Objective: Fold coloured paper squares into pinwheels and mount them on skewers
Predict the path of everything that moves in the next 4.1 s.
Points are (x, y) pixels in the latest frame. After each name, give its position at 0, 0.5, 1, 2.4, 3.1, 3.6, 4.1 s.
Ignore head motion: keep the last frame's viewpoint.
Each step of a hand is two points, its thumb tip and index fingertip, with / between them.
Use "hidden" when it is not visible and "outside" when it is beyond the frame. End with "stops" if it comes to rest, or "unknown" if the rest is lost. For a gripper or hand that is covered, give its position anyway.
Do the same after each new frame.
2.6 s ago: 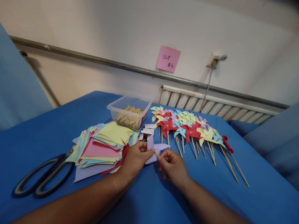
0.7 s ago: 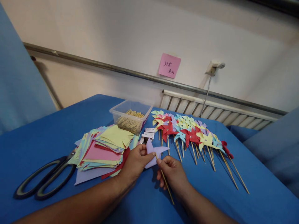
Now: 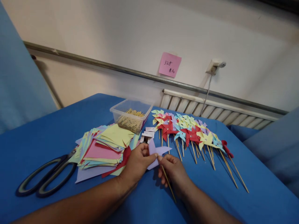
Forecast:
purple paper pinwheel on a wooden skewer: (156, 153) (152, 148) (156, 151) (167, 137) (178, 128) (201, 134) (201, 134)
left hand: (159, 153)/(154, 151) (155, 148)/(150, 145) (148, 143)/(151, 145) (169, 174)/(164, 175) (166, 170)/(161, 170) unknown
right hand: (158, 154)/(162, 165) (156, 160)/(160, 165) (160, 155)/(161, 162) (168, 147)/(164, 154) (175, 145)/(177, 152) (201, 149)/(203, 156) (202, 151)/(203, 155)

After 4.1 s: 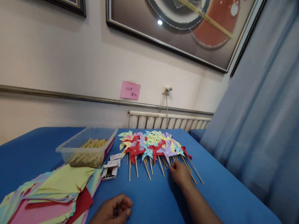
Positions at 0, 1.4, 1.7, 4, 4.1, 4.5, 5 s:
yellow paper square with diagonal slits: (68, 180) (68, 180) (68, 180) (68, 180) (68, 180) (71, 182) (73, 182)
left hand: (133, 209)/(131, 211) outside outside (80, 181)/(79, 178) (80, 183)/(79, 179) (77, 189)/(78, 181) (73, 192)/(78, 184)
right hand: (171, 167)/(172, 170) (105, 216)/(107, 223) (119, 202)/(124, 214) unknown

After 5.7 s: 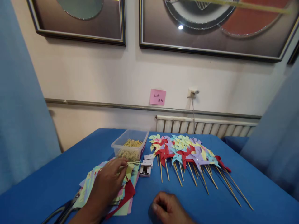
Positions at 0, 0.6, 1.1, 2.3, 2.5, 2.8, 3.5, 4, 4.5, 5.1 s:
yellow paper square with diagonal slits: (130, 164) (165, 182) (167, 177) (158, 177) (155, 180) (150, 177) (153, 183) (153, 187) stops
left hand: (127, 168)/(129, 166) (155, 196)/(162, 199) (155, 183)/(156, 173) (155, 180)/(160, 176) (153, 178)/(158, 176) (149, 175)/(152, 168) (155, 183)/(158, 178) (159, 188)/(161, 185) (161, 191)/(163, 186) (161, 191)/(163, 185)
right hand: (152, 207)/(152, 213) (169, 182)/(162, 176) (172, 174)/(165, 174) (164, 183)/(163, 183) (162, 185)/(162, 184) (167, 188)/(170, 168) (161, 194)/(160, 197) (163, 193)/(163, 199) (162, 195)/(162, 200) (160, 195)/(161, 201)

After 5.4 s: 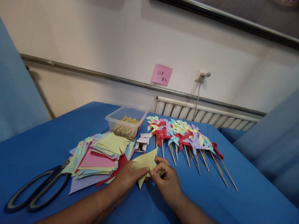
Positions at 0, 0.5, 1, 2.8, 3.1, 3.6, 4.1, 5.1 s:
yellow paper square with diagonal slits: (146, 164) (152, 169) (152, 174) (150, 153) (151, 154) (153, 154) (155, 155) (155, 157)
left hand: (153, 169)/(154, 167) (152, 171)/(152, 166) (151, 176)/(154, 166) (150, 153)/(153, 152) (152, 153)/(154, 152) (155, 156)/(158, 155) (158, 158)/(156, 163) (159, 160)/(160, 162)
right hand: (152, 172)/(152, 177) (160, 162)/(159, 157) (150, 175)/(154, 166) (154, 173)/(150, 164) (154, 172)/(153, 165) (159, 163)/(161, 166) (160, 161)/(164, 167) (163, 159)/(165, 158)

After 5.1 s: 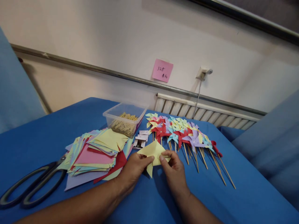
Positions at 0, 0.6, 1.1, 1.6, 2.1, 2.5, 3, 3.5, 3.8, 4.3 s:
yellow paper square with diagonal slits: (153, 154) (159, 168) (160, 158) (161, 156) (155, 153) (149, 148) (151, 152) (155, 155) stops
left hand: (157, 157)/(158, 159) (160, 171)/(164, 159) (159, 159)/(159, 155) (160, 159)/(162, 152) (154, 153)/(156, 148) (149, 150)/(151, 147) (150, 151)/(152, 149) (156, 156)/(158, 153) (158, 158)/(159, 156) (157, 158)/(160, 155)
right hand: (161, 157)/(163, 156) (159, 166)/(160, 156) (162, 154)/(164, 149) (163, 154)/(165, 150) (164, 154)/(164, 150) (157, 166)/(154, 154) (155, 170)/(149, 163) (156, 161)/(159, 165) stops

